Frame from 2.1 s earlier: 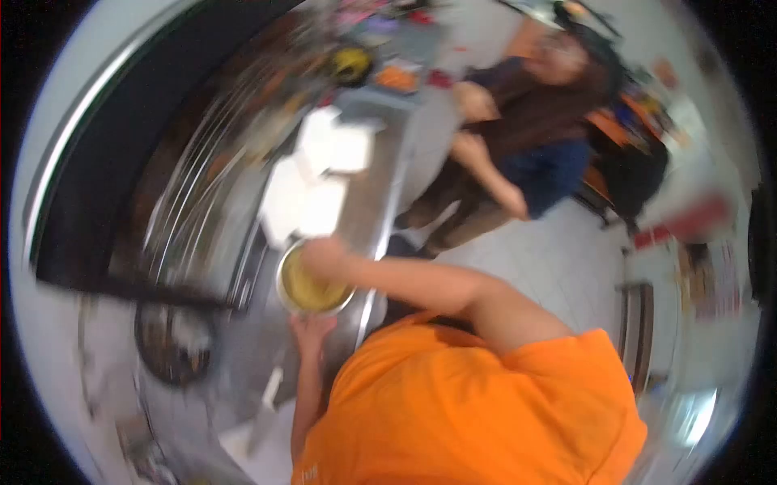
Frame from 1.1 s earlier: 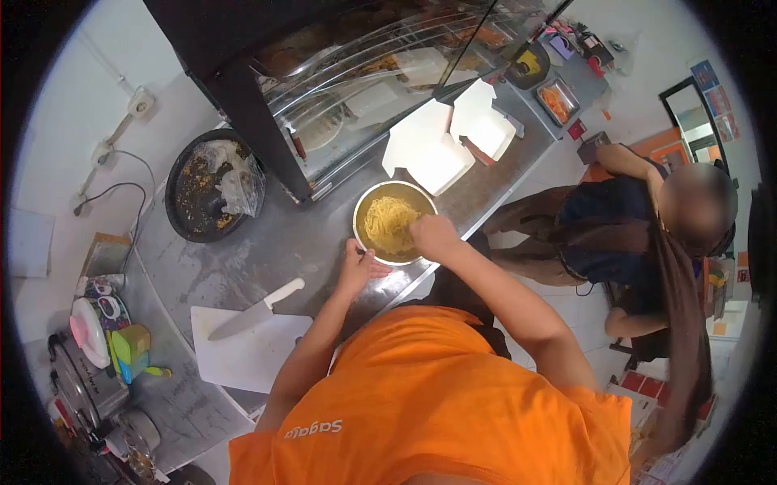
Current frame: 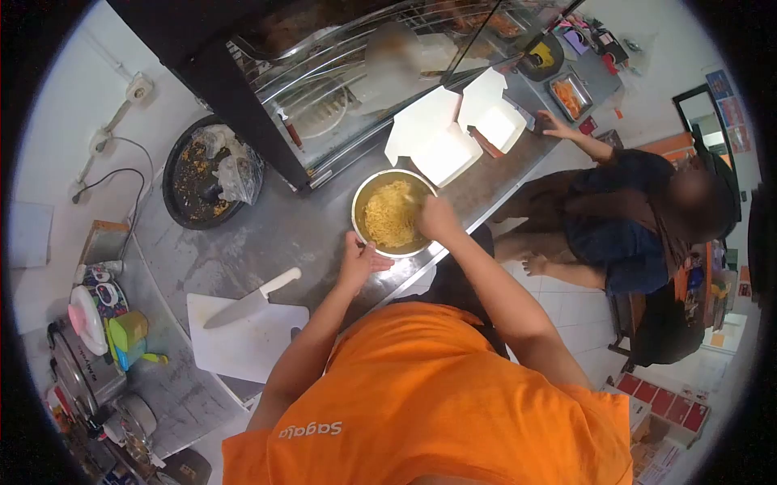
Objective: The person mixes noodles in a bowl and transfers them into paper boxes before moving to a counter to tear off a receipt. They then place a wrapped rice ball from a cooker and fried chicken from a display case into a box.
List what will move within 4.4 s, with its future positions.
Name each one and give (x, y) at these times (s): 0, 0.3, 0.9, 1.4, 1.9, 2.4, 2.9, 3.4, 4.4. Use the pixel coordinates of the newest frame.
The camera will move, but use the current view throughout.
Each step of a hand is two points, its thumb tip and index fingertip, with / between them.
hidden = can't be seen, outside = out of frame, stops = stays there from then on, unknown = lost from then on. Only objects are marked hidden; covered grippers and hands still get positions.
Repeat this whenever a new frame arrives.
metal fork: hidden hidden hidden hidden hidden hidden hidden (408, 203) (403, 233)
yellow noodles: (391, 215) (393, 215) (395, 225) (389, 210) (386, 234) (383, 223) (388, 221) (382, 222) (384, 213)
left hand: (372, 241)/(367, 240) (375, 241)/(365, 230) (359, 245)/(351, 240) (363, 246)/(355, 241) (361, 248)/(353, 241) (366, 248)/(357, 244) stops
right hand: (421, 210)/(422, 211) (401, 242)/(401, 241) (422, 230)/(426, 231) (399, 231)/(404, 228) (398, 223)/(403, 217) (399, 236)/(405, 229) (408, 231)/(409, 230) (418, 216)/(418, 215) (413, 230)/(413, 230)

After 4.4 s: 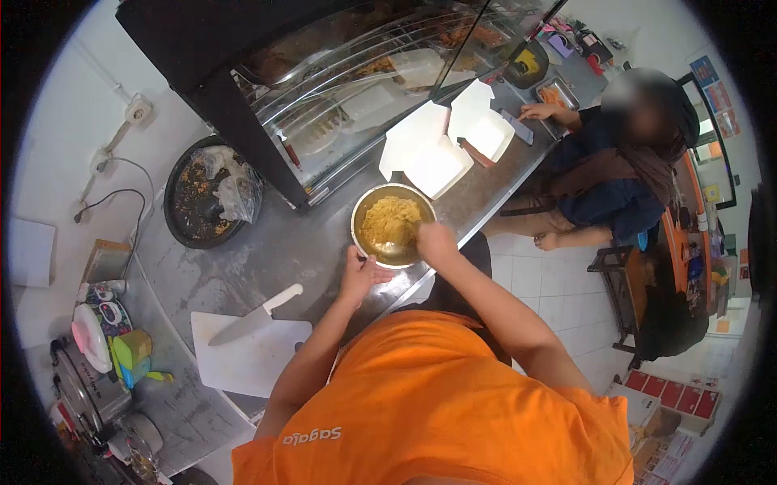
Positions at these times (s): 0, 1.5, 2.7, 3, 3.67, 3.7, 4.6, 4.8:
metal fork: (410, 239) hidden (400, 228) (387, 245) (398, 234) (396, 237) stops
yellow noodles: (391, 221) (390, 226) (380, 218) (381, 222) stops
right hand: (420, 235)/(420, 236) (412, 244)/(412, 242) (401, 233)/(404, 236) (405, 248)/(404, 246) (407, 237)/(408, 236) (406, 240)/(406, 238) (407, 248)/(407, 246) (411, 247)/(412, 247)

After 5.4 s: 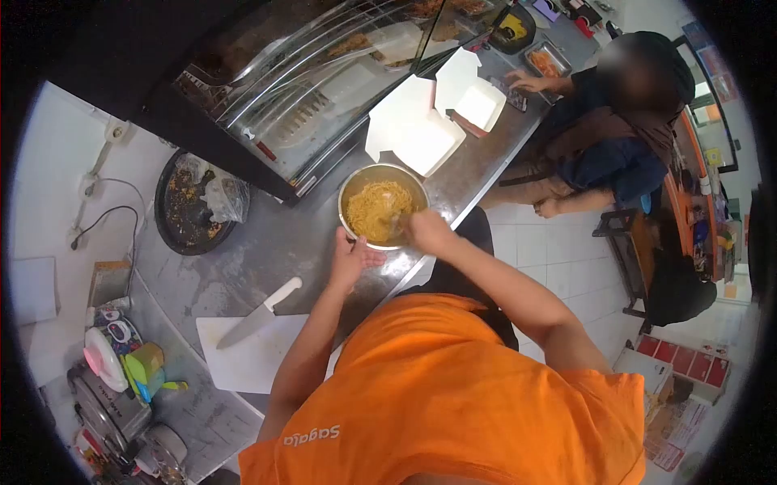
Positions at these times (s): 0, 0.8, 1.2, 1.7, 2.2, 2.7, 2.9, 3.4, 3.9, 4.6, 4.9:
metal mixing bowl: (382, 207) (382, 207) (377, 203) (378, 202) (377, 205) (373, 206) (379, 214) (376, 207) (375, 206) (364, 204) (360, 203)
metal fork: (397, 222) (398, 218) (411, 186) (389, 230) (374, 219) (390, 209) (375, 175) (392, 211) (404, 202) (423, 186) (418, 196)
yellow noodles: (378, 211) (379, 205) (374, 204) (373, 204) (372, 205) (370, 210) (374, 217) (367, 202) (370, 204) (365, 204) (361, 206)
left hand: (363, 236)/(359, 233) (362, 236)/(357, 235) (357, 231)/(352, 229) (363, 232)/(357, 230) (360, 234)/(355, 231) (353, 233)/(348, 231) (349, 235)/(345, 230) (354, 234)/(350, 231) (359, 234)/(350, 220) (338, 229)/(332, 226) (330, 224)/(326, 227)
right hand: (411, 228)/(416, 229) (408, 214)/(402, 213) (423, 198)/(424, 200) (407, 227)/(407, 227) (397, 217)/(400, 218) (402, 212)/(391, 206) (400, 185)/(387, 176) (404, 216)/(400, 212) (396, 229)/(397, 226) (456, 212)/(431, 194) (469, 205)/(442, 193)

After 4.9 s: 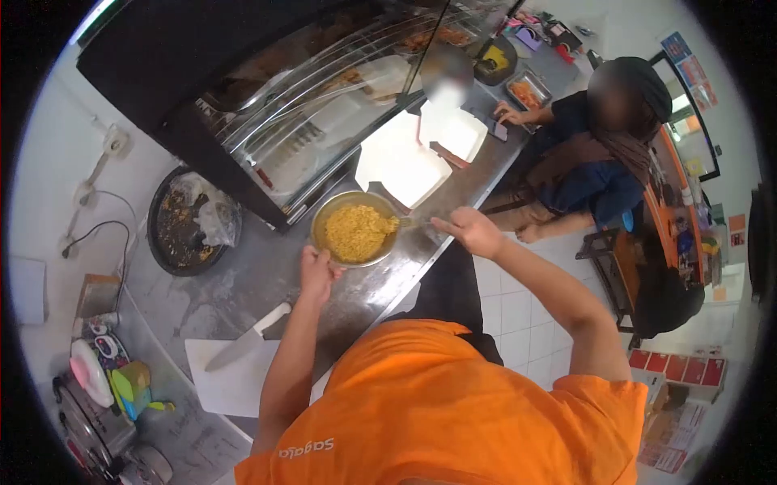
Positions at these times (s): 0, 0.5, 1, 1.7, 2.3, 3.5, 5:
metal mixing bowl: (354, 229) (365, 235) (366, 236) (366, 240) (364, 241) (376, 232) (367, 237)
metal fork: (410, 222) (381, 245) (383, 238) (374, 253) (383, 243) hidden (387, 244)
yellow noodles: (356, 232) (354, 238) (357, 240) (362, 238) (357, 244) (372, 235) (358, 239)
left hand: (326, 248)/(322, 251) (345, 260)/(341, 261) (344, 262)/(340, 264) (346, 266)/(340, 267) (345, 265)/(341, 266) (354, 257)/(348, 251) (347, 262)/(343, 262)
right hand: (458, 230)/(433, 219) (397, 240)/(394, 239) (393, 248)/(400, 248) (395, 253)/(399, 254) (392, 249)/(394, 249) (387, 233)/(390, 232) (393, 250)/(394, 251)

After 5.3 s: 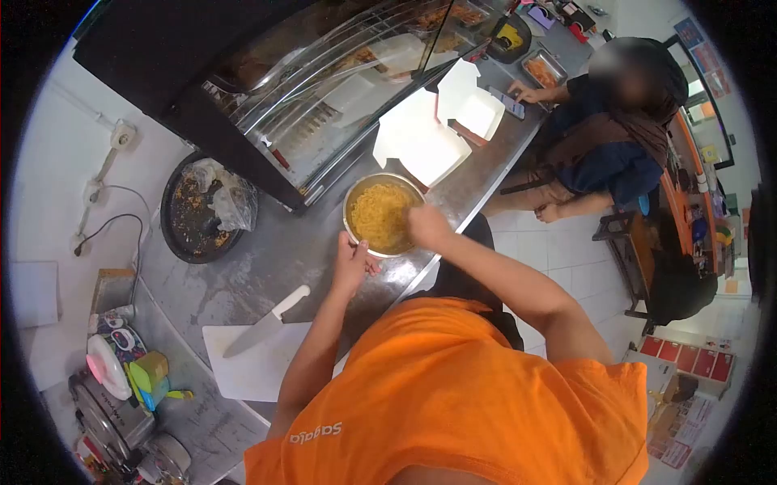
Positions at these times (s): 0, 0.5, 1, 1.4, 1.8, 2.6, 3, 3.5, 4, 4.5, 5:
metal mixing bowl: (385, 215) (384, 213) (383, 212) (375, 209) (372, 205) (389, 231) (389, 222) (418, 177) (414, 161) (436, 170) (434, 176)
metal fork: (403, 218) (411, 224) (401, 212) (412, 227) (425, 198) (397, 220) (420, 199) (509, 70) (483, 78) (471, 118) (444, 142)
yellow noodles: (380, 215) (385, 210) (378, 213) (369, 210) (371, 211) (381, 232) (389, 227) (468, 153) (441, 143) (450, 159) (427, 177)
left hand: (363, 240)/(360, 240) (365, 239)/(361, 241) (365, 239)/(361, 237) (353, 233)/(350, 235) (345, 227)/(342, 231) (363, 252)/(358, 249) (359, 247)/(354, 243) (388, 209)/(383, 202) (402, 195)/(395, 191) (429, 198)/(420, 192) (428, 210)/(421, 205)
right hand: (409, 227)/(409, 228) (421, 226)/(424, 229) (414, 215)/(417, 214) (428, 227)/(426, 228) (475, 201)/(451, 194) (410, 216)/(412, 219) (446, 192)/(444, 201) (541, 72)/(536, 87) (501, 75)/(501, 76) (489, 108)/(488, 108) (460, 135)/(459, 142)

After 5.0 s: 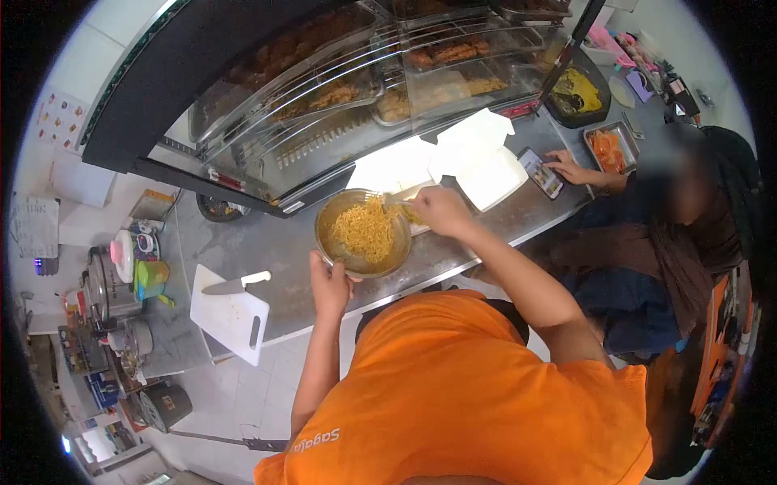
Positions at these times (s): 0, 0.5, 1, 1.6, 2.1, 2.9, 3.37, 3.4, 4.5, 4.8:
metal mixing bowl: (363, 233) (354, 240) (353, 238) (364, 231) (359, 235) (358, 241) (357, 247) (354, 248) (494, 152) (500, 156)
metal fork: (399, 201) (407, 178) (414, 140) (415, 200) (413, 217) (413, 209) (426, 204) (430, 199) (506, 174) (509, 177)
yellow noodles: (364, 230) (363, 233) (353, 237) (370, 229) (367, 233) (368, 240) (367, 244) (364, 245) (496, 151) (497, 164)
left hand: (339, 261)/(334, 255) (331, 267)/(325, 263) (330, 264)/(325, 260) (340, 256)/(334, 249) (331, 261)/(325, 254) (328, 263)/(324, 254) (323, 268)/(318, 258) (322, 270)/(316, 260) (464, 146)/(465, 132) (473, 156)/(475, 142)
right hand: (418, 199)/(422, 205) (445, 186)/(445, 192) (454, 152)/(455, 158) (439, 201)/(436, 197) (447, 215)/(436, 210) (441, 211)/(433, 206) (449, 207)/(443, 207) (451, 207)/(445, 207) (518, 179)/(518, 179) (521, 186)/(522, 184)

